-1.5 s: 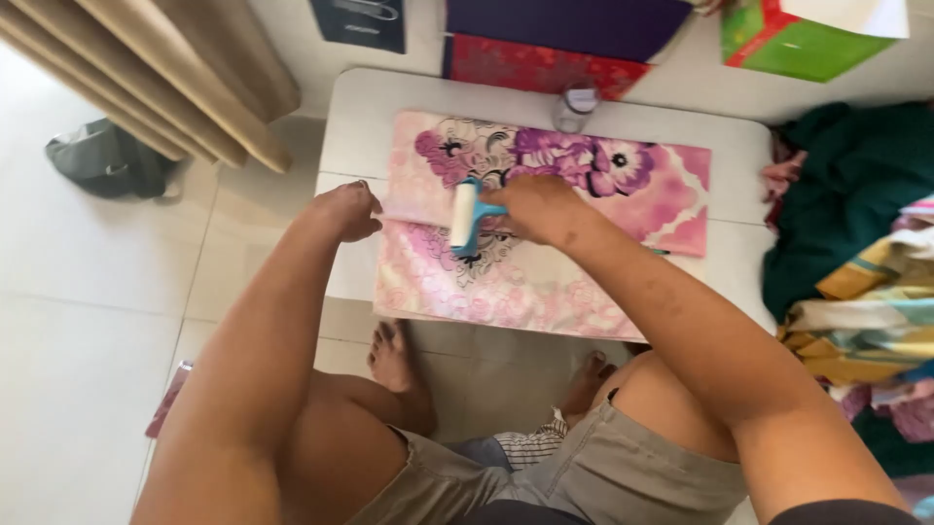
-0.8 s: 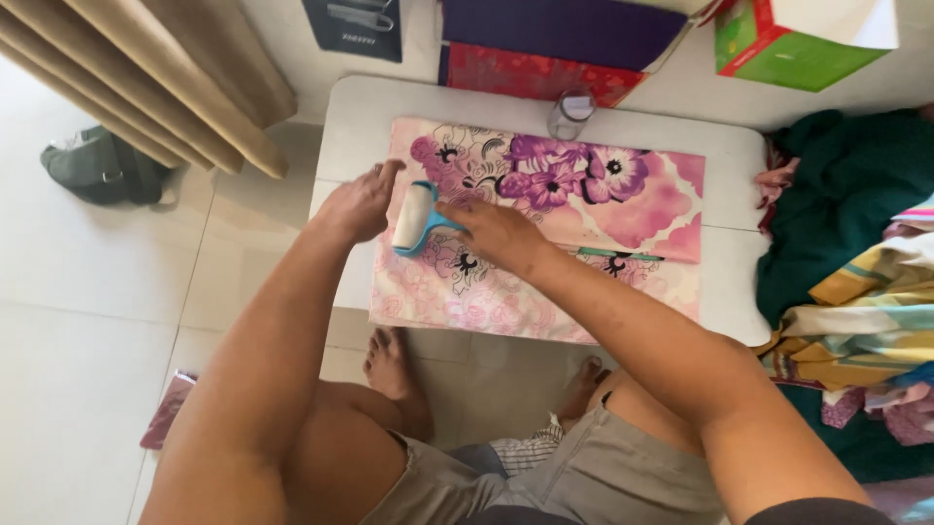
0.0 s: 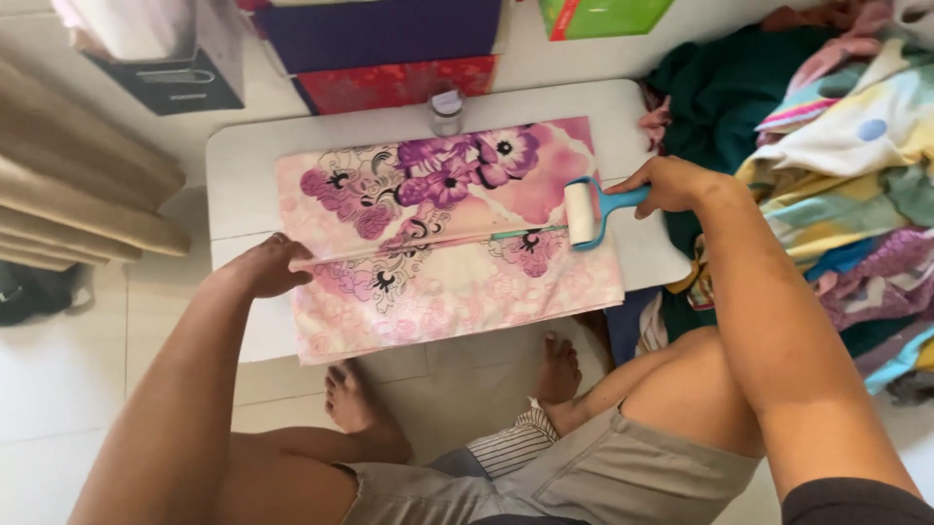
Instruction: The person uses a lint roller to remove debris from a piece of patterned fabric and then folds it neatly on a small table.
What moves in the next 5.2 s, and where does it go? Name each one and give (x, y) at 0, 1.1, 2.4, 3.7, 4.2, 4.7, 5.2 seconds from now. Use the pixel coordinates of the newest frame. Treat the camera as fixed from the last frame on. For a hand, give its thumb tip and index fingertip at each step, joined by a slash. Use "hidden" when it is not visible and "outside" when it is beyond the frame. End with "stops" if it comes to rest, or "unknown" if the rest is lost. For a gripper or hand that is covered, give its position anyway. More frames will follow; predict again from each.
blue lint roller: (590, 211) (555, 166) (490, 202) (300, 256) (498, 218) (414, 195) (279, 209)
left hand: (306, 277)/(306, 258) (319, 278)/(326, 266) (293, 278)/(310, 271) (285, 268)/(268, 215) (311, 286)/(306, 266) (321, 298)/(304, 272) (323, 299)/(301, 273)
right hand: (635, 219)/(614, 195) (595, 156)/(599, 154) (542, 207)/(520, 191) (340, 253)/(310, 244) (546, 215)/(520, 205) (456, 181)/(419, 178) (316, 192)/(279, 191)

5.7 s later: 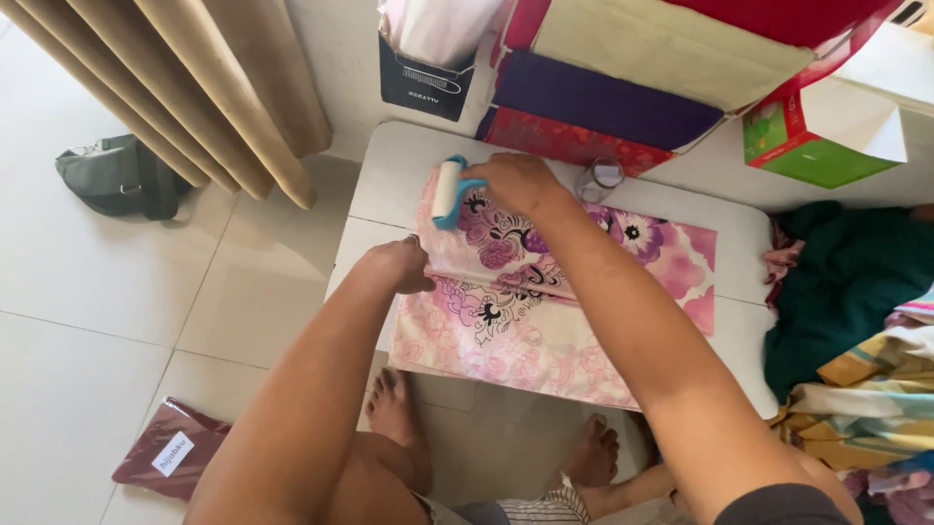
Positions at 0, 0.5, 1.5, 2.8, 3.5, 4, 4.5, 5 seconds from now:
blue lint roller: (452, 191) (508, 199) (685, 240) (727, 314) (469, 266) (480, 271) (668, 342) (723, 367)
left hand: (432, 288)/(421, 265) (426, 288)/(417, 264) (425, 285)/(417, 261) (429, 288)/(428, 257) (409, 252)/(418, 232) (400, 278)/(422, 267) (417, 273)/(419, 266) (416, 269)/(420, 249)
right hand: (488, 186)/(462, 176) (547, 210)/(521, 189) (733, 243)/(701, 229) (778, 334)/(756, 312) (506, 269)/(479, 256) (523, 298)/(498, 271) (715, 374)/(699, 350) (776, 390)/(748, 365)

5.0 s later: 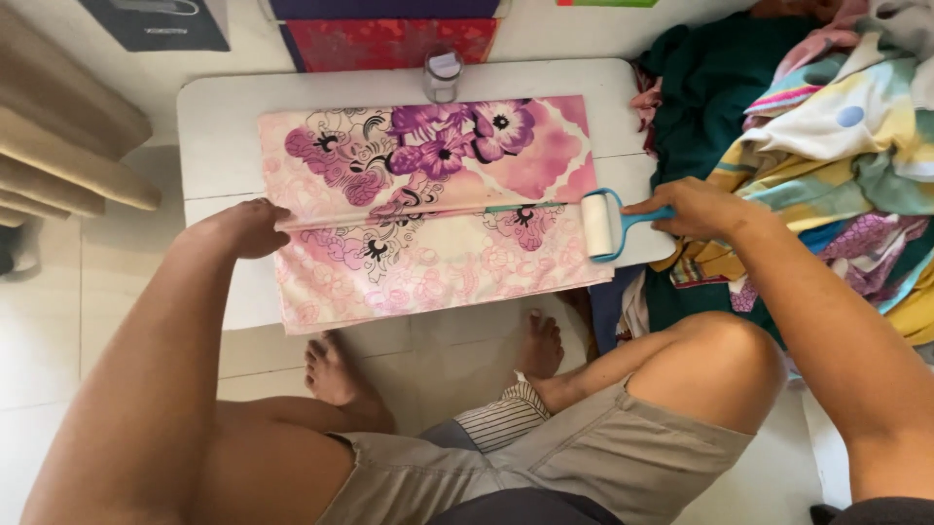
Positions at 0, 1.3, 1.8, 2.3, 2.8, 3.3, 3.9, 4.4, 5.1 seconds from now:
blue lint roller: (606, 225) (407, 252) (605, 237) (494, 266) (293, 298) (439, 271) (628, 248) outside outside
pink floral fabric: (433, 213) (441, 200) (426, 209) (441, 202) (452, 197) (449, 200) (421, 202) (454, 211) (454, 211)
left hand: (283, 238)/(285, 217) (271, 241)/(281, 225) (270, 243)/(272, 227) (281, 241)/(279, 227) (277, 232)/(283, 225) (265, 232)/(255, 227) (272, 236)/(278, 221) (307, 238)/(334, 196) (356, 348)/(354, 293)
right hand: (654, 228)/(626, 214) (458, 263)/(434, 248) (655, 238)/(625, 227) (541, 267)/(510, 259) (328, 288)/(301, 297) (487, 275)/(455, 266) (673, 261)/(646, 239) (799, 9)/outside (548, 235)/(557, 162)

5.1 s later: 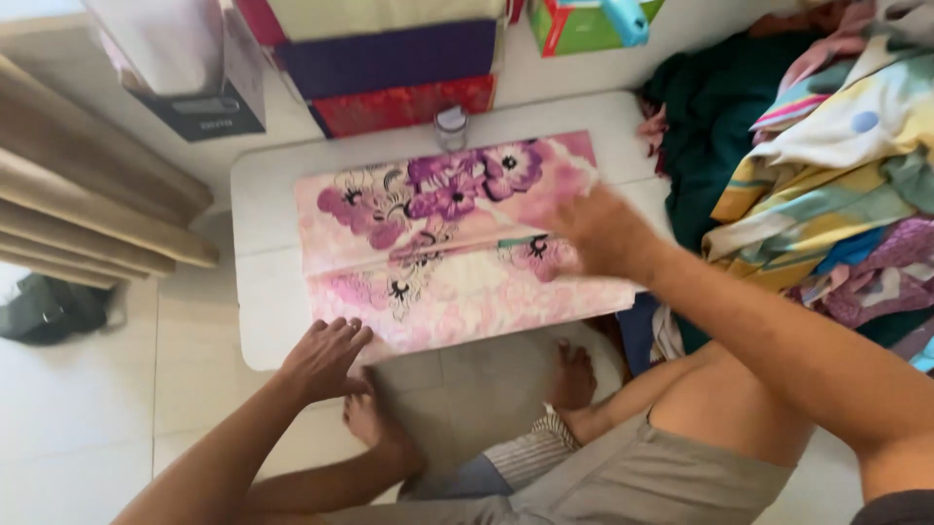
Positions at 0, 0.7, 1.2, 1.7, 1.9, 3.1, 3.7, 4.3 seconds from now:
pink floral fabric: (460, 244) (460, 242) (462, 264) (460, 261) (455, 260) (450, 259) (448, 260) (459, 283)
left hand: (366, 390)/(363, 337) (355, 358)/(365, 326) (368, 391)/(358, 369) (347, 300)/(345, 278) (329, 286)/(340, 277) (308, 288)/(315, 279) (303, 277)/(307, 270) (281, 335)/(278, 321)
right hand: (527, 277)/(529, 208) (598, 302)/(570, 276) (600, 343)/(596, 330) (588, 265)/(571, 233) (589, 254)/(577, 239) (606, 254)/(592, 245) (594, 248)/(596, 236) (644, 266)/(642, 271)

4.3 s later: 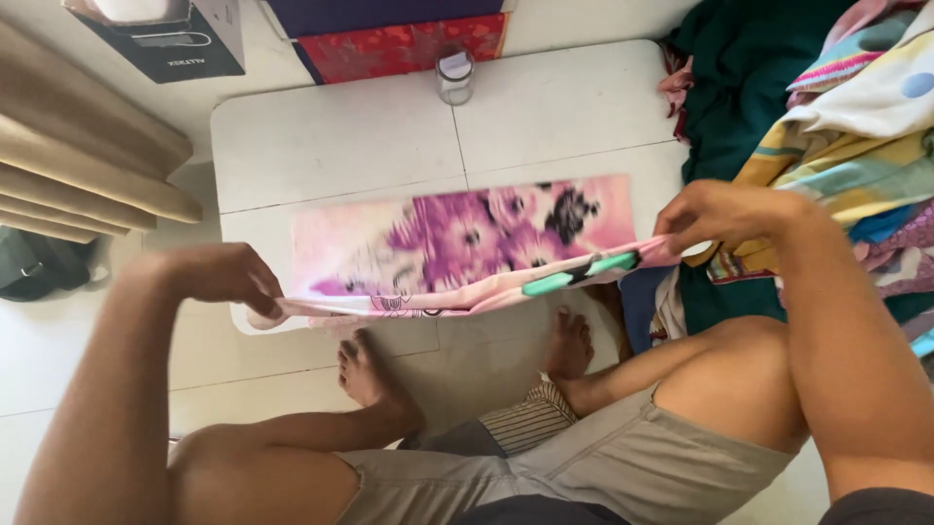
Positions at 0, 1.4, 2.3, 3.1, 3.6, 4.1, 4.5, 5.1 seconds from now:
pink floral fabric: (467, 262) (462, 243) (461, 228) (468, 252) (468, 251) (460, 250) (453, 216) (448, 211)
left hand: (276, 317)/(273, 301) (234, 143)/(241, 134) (277, 185)/(277, 184) (310, 328)/(321, 318) (305, 241)/(307, 208) (300, 205)/(300, 199) (298, 141)/(278, 123) (317, 238)/(315, 218)
right hand: (671, 253)/(668, 257) (675, 81)/(679, 64) (617, 152)/(619, 143) (643, 258)/(640, 248) (605, 187)/(588, 157) (603, 170)/(599, 165) (591, 110)/(589, 96) (581, 197)/(575, 171)

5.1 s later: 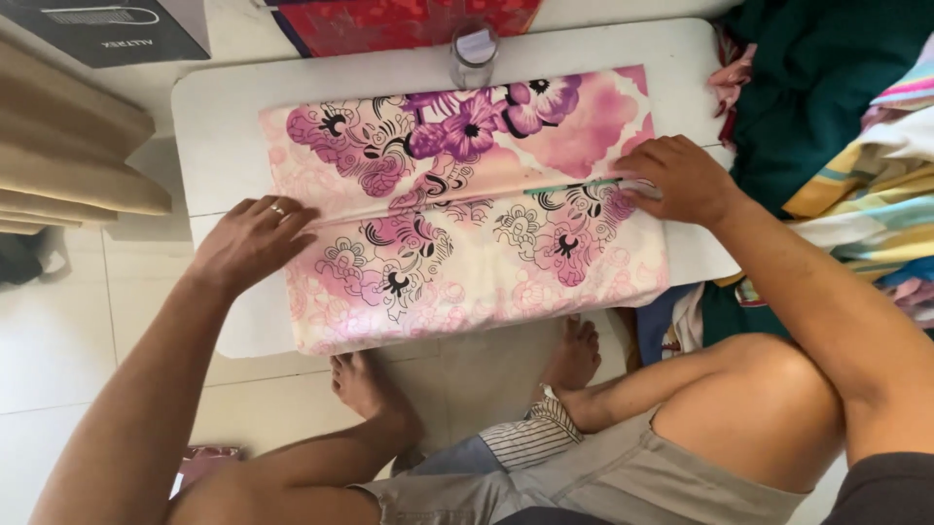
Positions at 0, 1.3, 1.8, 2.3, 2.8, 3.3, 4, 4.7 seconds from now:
pink floral fabric: (467, 209) (481, 208) (476, 196) (467, 202) (464, 211) (487, 207) (486, 180) (470, 157)
left hand: (314, 237)/(311, 213) (339, 279)/(342, 269) (356, 327)/(374, 323) (330, 311)/(342, 293) (315, 319)/(331, 314) (312, 320)/(322, 314) (253, 220)/(252, 202) (265, 127)/(262, 121)
right hand: (622, 195)/(617, 164) (641, 223)/(649, 212) (614, 295)/(581, 301) (640, 272)/(632, 263) (667, 294)/(650, 276) (679, 301)/(690, 279) (717, 159)/(717, 147) (658, 85)/(659, 84)

